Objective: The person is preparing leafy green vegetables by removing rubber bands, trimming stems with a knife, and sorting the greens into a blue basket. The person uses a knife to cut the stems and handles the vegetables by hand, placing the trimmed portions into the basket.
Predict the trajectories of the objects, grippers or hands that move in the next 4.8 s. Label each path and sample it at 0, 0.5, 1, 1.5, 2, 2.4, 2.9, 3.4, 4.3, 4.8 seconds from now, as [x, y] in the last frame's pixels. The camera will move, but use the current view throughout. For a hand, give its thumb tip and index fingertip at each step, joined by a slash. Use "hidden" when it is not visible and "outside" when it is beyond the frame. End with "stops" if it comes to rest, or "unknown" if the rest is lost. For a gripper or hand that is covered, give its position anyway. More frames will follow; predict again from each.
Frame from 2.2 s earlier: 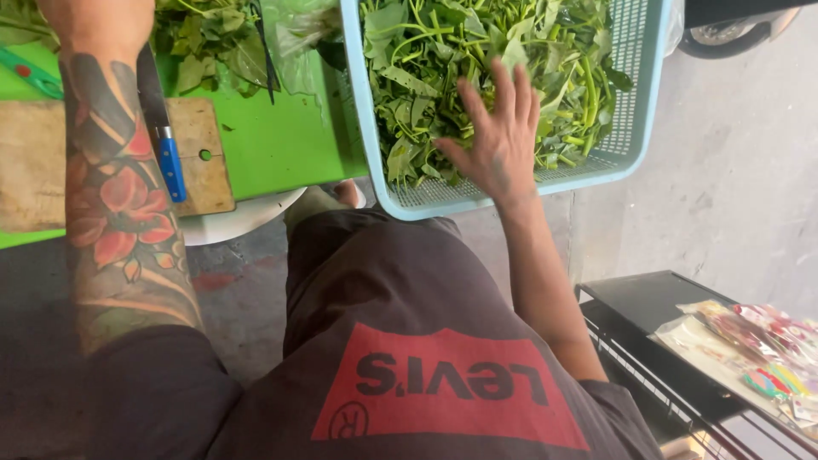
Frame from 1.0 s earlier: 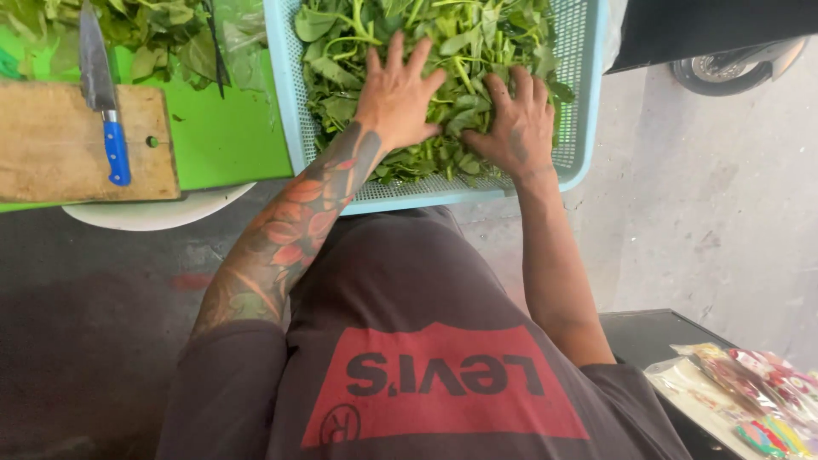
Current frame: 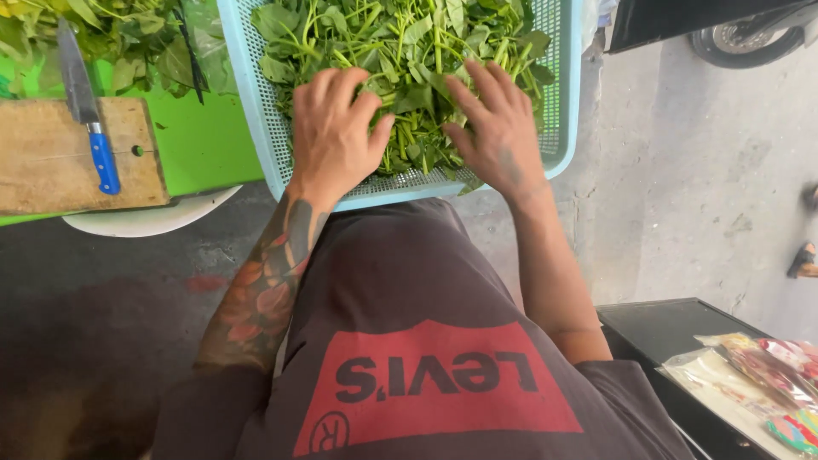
left hand: [391, 115]/[373, 98] [421, 88]/[399, 95] [437, 63]/[432, 65] outside [337, 84]/[316, 52] [363, 97]/[365, 80] [378, 112]/[376, 101] [387, 105]/[388, 105] [386, 89]/[380, 106] [128, 17]/[110, 6]
right hand: [448, 124]/[451, 81] [473, 143]/[485, 139] [473, 125]/[488, 111] [459, 165]/[500, 126] [428, 110]/[450, 71] [397, 123]/[424, 75] [439, 107]/[433, 93] [459, 94]/[466, 90] [449, 111]/[454, 107] [465, 121]/[483, 83]

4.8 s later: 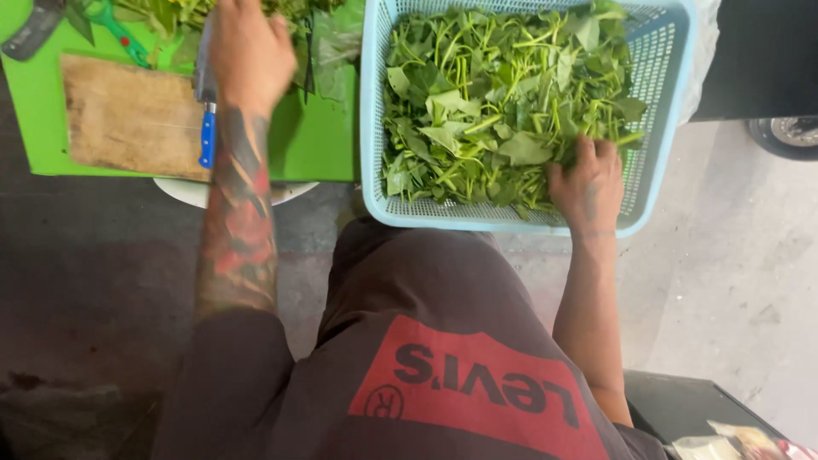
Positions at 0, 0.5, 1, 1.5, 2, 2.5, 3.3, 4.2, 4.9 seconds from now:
left hand: [287, 19]/[275, 7] [459, 127]/[472, 100] [507, 108]/[512, 68] [532, 117]/[549, 78] [472, 107]/[475, 34] [446, 129]/[442, 85] [443, 137]/[453, 96] [578, 120]/[563, 126] [333, 42]/[323, 13]
right hand: [552, 165]/[579, 134] [543, 153]/[593, 119] [560, 165]/[596, 129] [577, 134]/[608, 89] [609, 140]/[645, 98] [573, 189]/[580, 181] [580, 146]/[581, 144] [612, 118]/[611, 109] [650, 160]/[672, 141]

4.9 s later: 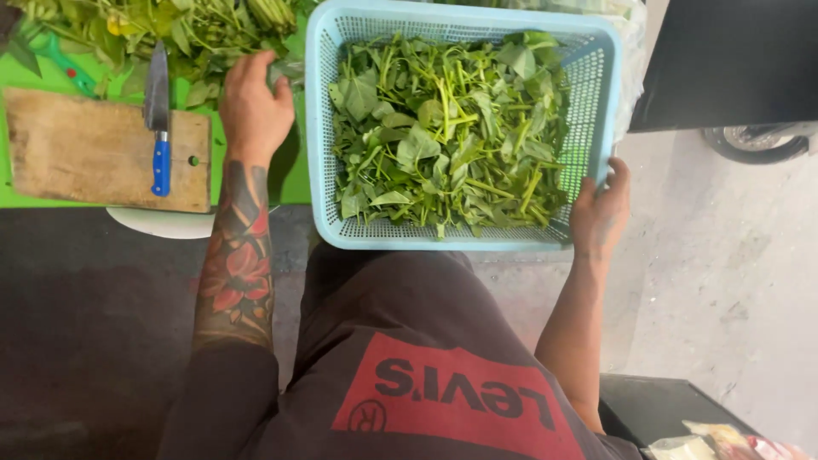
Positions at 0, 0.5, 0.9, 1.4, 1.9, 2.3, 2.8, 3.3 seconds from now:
light blue plastic basket: [460, 128] [481, 143] [454, 134] stops
rubber-banded bunch of greens: [268, 13] [268, 13] [268, 13] [268, 13] outside outside outside outside
right hand: [591, 180]/[609, 162] [589, 181]/[606, 163] [517, 160]/[522, 151] outside outside outside outside outside

